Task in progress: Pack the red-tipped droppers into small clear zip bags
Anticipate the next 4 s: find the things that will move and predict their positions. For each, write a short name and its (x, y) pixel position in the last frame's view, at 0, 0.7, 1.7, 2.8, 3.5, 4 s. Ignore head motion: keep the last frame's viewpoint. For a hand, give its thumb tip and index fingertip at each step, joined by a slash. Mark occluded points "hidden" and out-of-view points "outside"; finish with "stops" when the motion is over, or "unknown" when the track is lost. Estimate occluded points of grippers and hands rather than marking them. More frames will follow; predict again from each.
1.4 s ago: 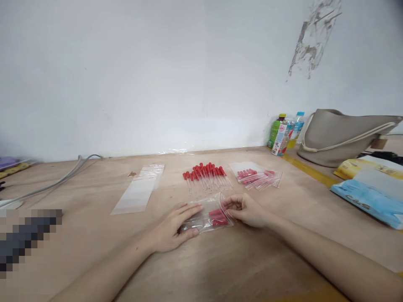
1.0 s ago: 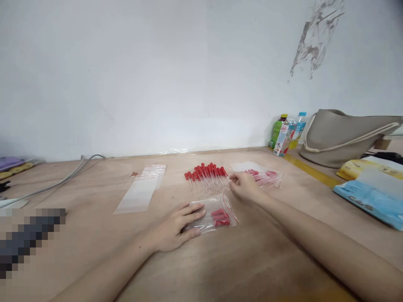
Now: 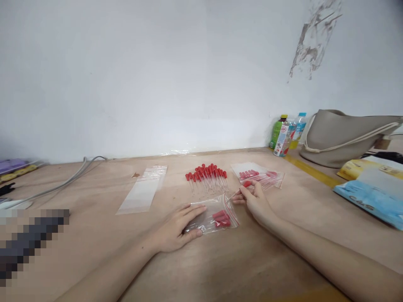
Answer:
red-tipped dropper: (242, 190) (228, 202) (211, 210) stops
red-tipped dropper: hidden hidden hidden (241, 186) (240, 192) (229, 197)
right hand: (239, 186)/(246, 183) (233, 205)/(232, 202) (226, 202)/(223, 208) (242, 183)/(247, 167) (240, 190)/(246, 180) (235, 196)/(240, 193)

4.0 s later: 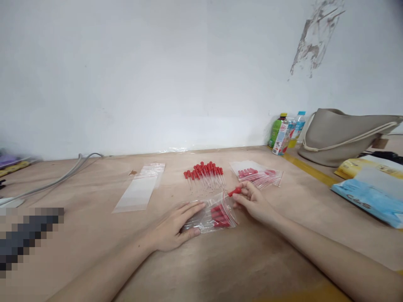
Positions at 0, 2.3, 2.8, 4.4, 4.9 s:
clear zip bag: (210, 214) (208, 212) (211, 208) (247, 173) (247, 173)
clear zip bag: (133, 196) (133, 196) (133, 196) (133, 192) (204, 210)
red-tipped dropper: (228, 195) (209, 206) (208, 201) hidden hidden
red-tipped dropper: hidden hidden hidden (222, 177) (232, 170)
left hand: (199, 231)/(206, 205) (199, 230)/(209, 209) (194, 217)/(201, 201) (145, 191)/(146, 192) (199, 231)/(208, 211)
right hand: (233, 195)/(238, 191) (220, 201)/(220, 205) (220, 200)/(222, 205) (221, 175)/(224, 173) (233, 167)/(230, 168)

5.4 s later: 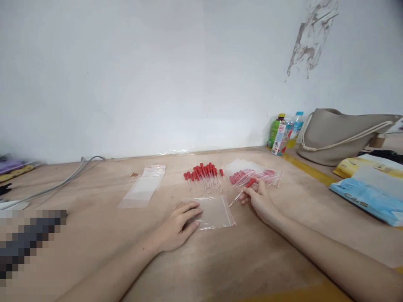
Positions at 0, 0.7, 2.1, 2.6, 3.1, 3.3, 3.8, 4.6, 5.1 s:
red-tipped dropper: (243, 191) (242, 192) (221, 207) (217, 214) (214, 216) (213, 221) stops
red-tipped dropper: hidden hidden hidden hidden hidden hidden hidden (238, 182) (229, 201)
left hand: (197, 222)/(205, 210) (199, 223)/(205, 211) (202, 226)/(209, 210) stops
right hand: (243, 187)/(249, 180) (242, 189)/(249, 181) (222, 208)/(223, 209) (228, 208)/(225, 203) (226, 216)/(228, 209) (226, 200)/(227, 210) (226, 182)/(225, 181) (236, 179)/(240, 163) (234, 198)/(238, 193)

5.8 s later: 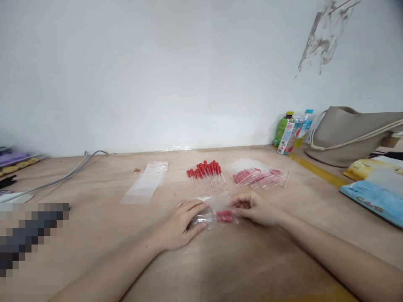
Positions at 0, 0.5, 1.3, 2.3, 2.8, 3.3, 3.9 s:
red-tipped dropper: hidden (222, 172) hidden (221, 207) (218, 209) stops
right hand: (231, 214)/(228, 210) (219, 168)/(221, 166) unknown

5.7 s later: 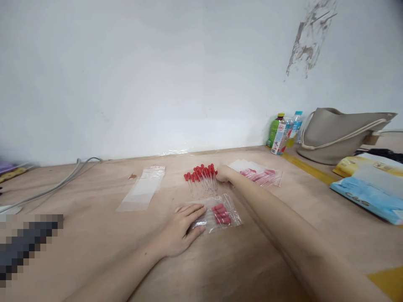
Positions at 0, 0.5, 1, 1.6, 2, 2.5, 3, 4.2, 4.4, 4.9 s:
clear zip bag: (214, 213) (215, 214) (215, 213) (215, 212) (213, 212) (213, 212) (212, 213) (233, 174) stops
clear zip bag: (136, 195) (136, 195) (136, 195) (136, 195) (136, 195) (136, 195) (136, 195) (135, 196) (136, 196) (150, 202)
red-tipped dropper: (217, 178) (240, 181) (236, 192) (226, 199) (217, 201) (212, 205) (210, 204) hidden hidden hidden
left hand: (204, 228)/(210, 209) (204, 227)/(210, 208) (204, 227)/(210, 208) (203, 227)/(209, 205) (203, 227)/(210, 204) (203, 227)/(210, 204) (203, 227)/(208, 206) (167, 197)/(155, 187) (167, 197)/(158, 188) (157, 207)/(166, 196)
right hand: (217, 177)/(215, 176) (240, 175)/(240, 172) (237, 187)/(245, 185) (229, 199)/(232, 194) (224, 199)/(226, 198) (222, 203)/(221, 200) (222, 201)/(220, 204) (232, 179)/(235, 174) (232, 178)/(240, 164) (217, 173)/(216, 172)

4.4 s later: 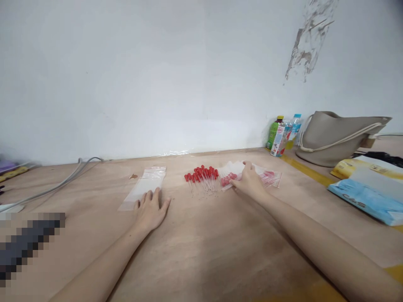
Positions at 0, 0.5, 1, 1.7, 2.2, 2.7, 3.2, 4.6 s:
clear zip bag: (137, 195) (151, 202) (201, 211) (205, 215) (204, 215) (204, 214) (208, 211) (209, 213)
red-tipped dropper: hidden (218, 178) (231, 163) (236, 193) (225, 212) (223, 210) (215, 216) (215, 218)
left hand: (167, 197)/(158, 188) (158, 207)/(167, 196) (193, 225)/(202, 220) (203, 232)/(209, 214) (203, 229)/(209, 211) (203, 227)/(211, 213) (202, 229)/(210, 214) (204, 230)/(208, 209)
right hand: (232, 179)/(240, 166) (217, 174)/(216, 173) (232, 158)/(234, 154) (238, 185)/(243, 183) (226, 215)/(226, 212) (219, 214)/(219, 214) (225, 206)/(228, 208) (225, 212)/(229, 208)

